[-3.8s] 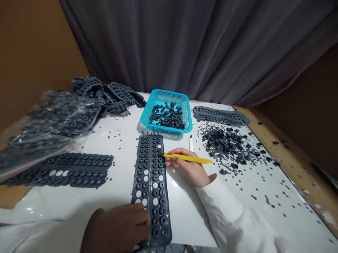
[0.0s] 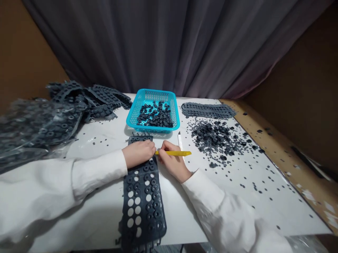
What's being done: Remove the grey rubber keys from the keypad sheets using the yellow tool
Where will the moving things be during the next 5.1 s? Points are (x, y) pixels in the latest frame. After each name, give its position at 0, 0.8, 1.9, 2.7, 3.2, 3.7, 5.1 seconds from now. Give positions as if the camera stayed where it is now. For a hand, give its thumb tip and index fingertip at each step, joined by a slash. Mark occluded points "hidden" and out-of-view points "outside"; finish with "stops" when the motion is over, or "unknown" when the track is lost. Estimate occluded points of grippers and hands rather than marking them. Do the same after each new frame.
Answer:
yellow pen-shaped tool: (173, 153) (179, 151) (177, 150) (179, 150) (181, 149) (176, 155) (178, 156)
grey rubber keypad sheet: (143, 188) (143, 181) (143, 181) (142, 185) (140, 174) stops
left hand: (150, 151)/(150, 154) (156, 107)/(154, 110) (150, 106)/(156, 108) (136, 138)/(135, 140) (139, 130)/(138, 129) (151, 156)/(154, 154) (149, 151)/(152, 149)
right hand: (162, 151)/(164, 155) (167, 147)/(168, 149) (165, 148)/(166, 150) (167, 146)/(164, 145) (166, 147)/(165, 145) (160, 158)/(162, 158) (161, 160)/(164, 161)

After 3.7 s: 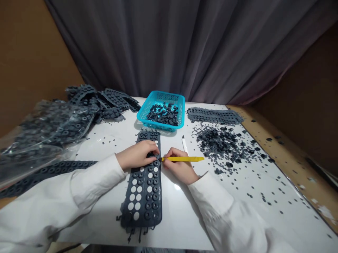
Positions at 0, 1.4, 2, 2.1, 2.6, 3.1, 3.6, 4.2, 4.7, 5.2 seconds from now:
yellow pen-shaped tool: (182, 159) (183, 160) (183, 162) (183, 162) (185, 164) (185, 170) (184, 169) (189, 175) (188, 178) (190, 172)
left hand: (156, 158)/(160, 156) (155, 153)/(158, 152) (157, 163)/(156, 166) (157, 162)/(156, 165) (154, 164)/(159, 164) (156, 175)/(159, 175) (153, 158)/(153, 159) (159, 183)/(161, 182) (159, 179)/(160, 184) (154, 134)/(151, 131)
right hand: (166, 160)/(168, 161) (166, 163)/(169, 164) (167, 164)/(171, 166) (167, 164)/(171, 166) (168, 169)/(172, 172) (167, 171)/(172, 176) (168, 172)/(174, 176) (169, 178)/(175, 183) (170, 179)/(177, 184) (172, 175)/(177, 179)

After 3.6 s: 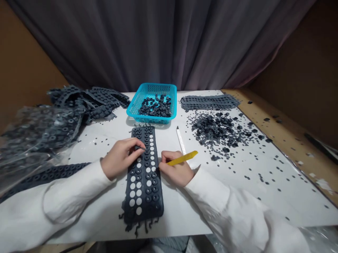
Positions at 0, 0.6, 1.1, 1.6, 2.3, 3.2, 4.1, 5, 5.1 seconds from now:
yellow pen-shaped tool: (178, 160) (183, 165) (182, 168) (184, 162) (186, 171) (186, 176) (189, 180) (192, 187) (192, 187)
left hand: (145, 153)/(146, 154) (154, 176)/(157, 175) (154, 173)/(155, 178) (143, 128)/(140, 126) (153, 153)/(154, 153) (152, 177)/(154, 178) (155, 189)/(154, 194) (153, 196)/(156, 195) (156, 201)/(160, 199)
right hand: (162, 165)/(168, 169) (164, 171)/(169, 175) (164, 171)/(171, 176) (166, 168)/(171, 171) (166, 176)/(171, 181) (166, 178)/(173, 183) (168, 187)/(174, 191) (170, 194)/(177, 199) (170, 196)/(177, 200)

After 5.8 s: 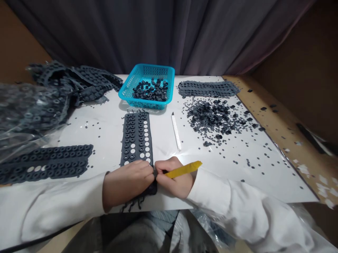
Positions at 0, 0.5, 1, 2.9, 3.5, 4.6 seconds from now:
yellow pen-shaped tool: (180, 171) (182, 164) (188, 174) (176, 202) (171, 148) (162, 177)
grey rubber keypad sheet: (137, 155) (139, 154) (138, 159) (136, 162) (135, 141) (135, 143)
left hand: (146, 178)/(147, 184) (147, 169)/(148, 169) (147, 185)/(152, 183) (148, 88)/(145, 90) (136, 158)/(136, 156) (130, 150)/(129, 149)
right hand: (159, 177)/(167, 179) (161, 172)/(169, 174) (163, 179)/(168, 184) (159, 215)/(163, 200) (141, 141)/(160, 138) (138, 160)/(154, 165)

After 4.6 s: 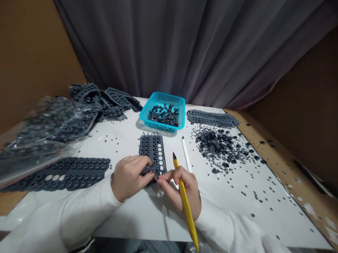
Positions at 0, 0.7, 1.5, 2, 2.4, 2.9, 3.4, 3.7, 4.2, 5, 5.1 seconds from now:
yellow pen-shaped tool: (185, 200) (180, 195) (185, 198) (185, 198) (203, 171) (215, 235) (214, 250) (213, 251) (211, 249) (217, 237) (218, 236)
grey rubber keypad sheet: (153, 162) (152, 162) (153, 166) (153, 169) (153, 181) (153, 179) (152, 177) (152, 176) (154, 177) (154, 184) (154, 184)
small round grey rubber key: hidden hidden hidden hidden hidden (169, 221) hidden hidden hidden (167, 189) (167, 185)
left hand: (150, 169)/(149, 167) (152, 172)/(150, 175) (154, 186)/(156, 185) (155, 197)/(154, 191) (156, 214)/(158, 206) (164, 226)/(165, 218) (168, 223)/(167, 220) (168, 221)/(164, 224) (167, 204)/(164, 206) (169, 188)/(165, 193) (169, 182)/(165, 191)
right hand: (161, 181)/(177, 187) (162, 179)/(177, 188) (160, 191)/(181, 187) (162, 198)/(182, 193) (187, 163)/(175, 159) (188, 229)/(180, 232) (184, 227)/(178, 237) (185, 229)/(178, 238) (184, 228)/(177, 235) (189, 227)/(182, 226) (190, 224)/(183, 224)

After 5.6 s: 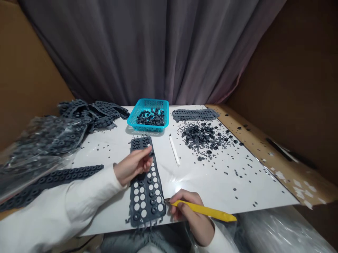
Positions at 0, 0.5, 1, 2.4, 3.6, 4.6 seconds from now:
yellow pen-shaped tool: (201, 209) (201, 204) (189, 208) (188, 215) (187, 206) (185, 203)
left hand: (152, 142)/(149, 156) (144, 136)/(142, 134) (154, 209)/(155, 205) (156, 210)/(156, 212) (150, 189)/(151, 190) (150, 188)/(151, 190)
right hand: (177, 202)/(172, 203) (178, 197)/(179, 196) (171, 209)/(175, 211) (169, 209)/(175, 216) (167, 202)/(171, 206) (167, 199)/(172, 205)

